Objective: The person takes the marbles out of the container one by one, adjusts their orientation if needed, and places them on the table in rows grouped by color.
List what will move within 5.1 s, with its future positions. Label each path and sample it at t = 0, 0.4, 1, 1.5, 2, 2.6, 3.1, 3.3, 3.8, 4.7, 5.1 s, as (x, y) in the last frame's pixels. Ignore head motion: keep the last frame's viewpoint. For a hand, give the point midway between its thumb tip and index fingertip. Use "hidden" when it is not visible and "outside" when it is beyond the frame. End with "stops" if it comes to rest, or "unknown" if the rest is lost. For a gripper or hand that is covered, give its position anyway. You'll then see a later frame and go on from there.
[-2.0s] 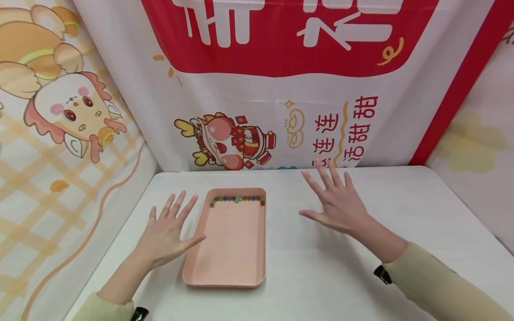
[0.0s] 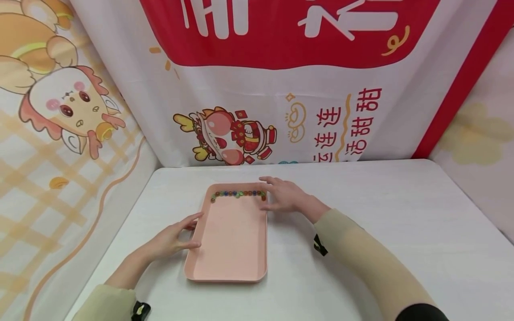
orange glass marble: (263, 193) (263, 193) (263, 193) (260, 193) hidden hidden hidden (259, 187) (277, 182) (288, 192) (285, 194)
right hand: (252, 197) (252, 197) (257, 200) (257, 202) (259, 202) (258, 202) (254, 197) (255, 191) (273, 183) (284, 191) (280, 194)

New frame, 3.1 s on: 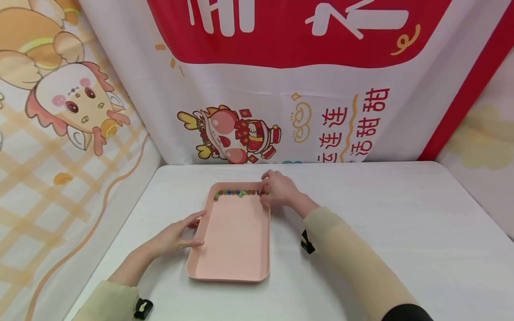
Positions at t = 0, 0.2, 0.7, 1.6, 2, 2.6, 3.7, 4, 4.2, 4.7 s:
orange glass marble: hidden (262, 188) (281, 183) (292, 193) (288, 195) (288, 195) hidden hidden hidden hidden
right hand: (257, 198) (258, 191) (277, 184) (288, 192) (283, 195) (283, 195) (263, 188) (258, 192) (256, 193) (254, 196)

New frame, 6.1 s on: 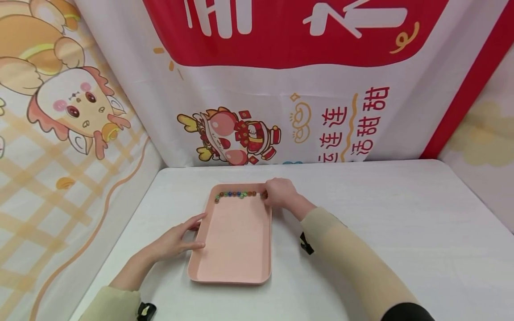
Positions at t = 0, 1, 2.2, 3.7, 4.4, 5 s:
orange glass marble: (263, 194) (264, 194) (263, 197) (294, 183) (301, 193) (297, 194)
right hand: (260, 200) (260, 199) (258, 201) (288, 184) (297, 191) (294, 195)

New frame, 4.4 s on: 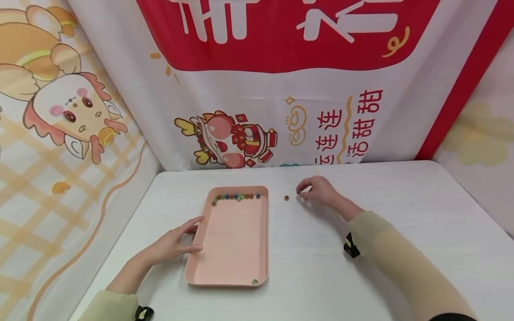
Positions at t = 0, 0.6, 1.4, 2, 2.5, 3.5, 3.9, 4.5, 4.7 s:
right hand: (294, 193) (291, 197) (290, 198) (292, 193) (279, 195) (247, 204) stops

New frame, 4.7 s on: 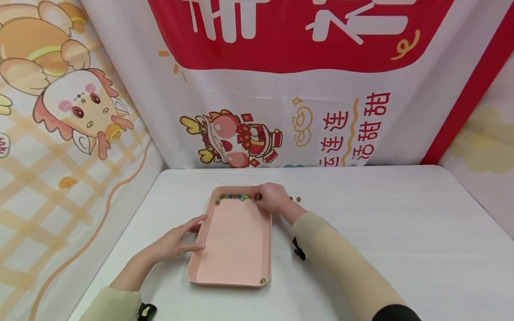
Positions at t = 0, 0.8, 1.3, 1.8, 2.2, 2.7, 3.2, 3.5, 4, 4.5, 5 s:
orange glass marble: (257, 197) (259, 197) (257, 200) (270, 193) (281, 192) (302, 189) (313, 191) (311, 196) (307, 198) stops
right hand: (250, 200) (255, 202) (252, 203) (262, 195) (275, 194) (296, 190) (309, 191) (306, 196) stops

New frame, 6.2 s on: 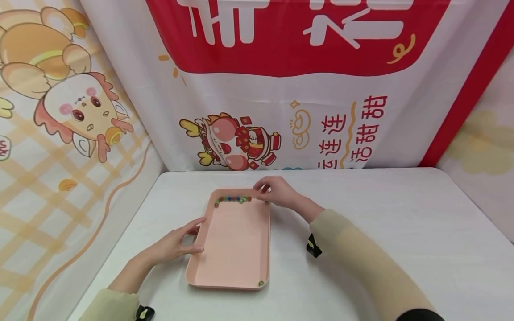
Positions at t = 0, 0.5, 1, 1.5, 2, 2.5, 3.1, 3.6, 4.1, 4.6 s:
orange glass marble: (249, 199) (249, 199) (250, 199) (251, 199) (250, 202) (250, 202) (262, 187) (293, 185) (317, 187) (324, 192)
right hand: (251, 194) (240, 200) (239, 202) (243, 199) (246, 204) (245, 203) (257, 188) (287, 185) (311, 188) (318, 192)

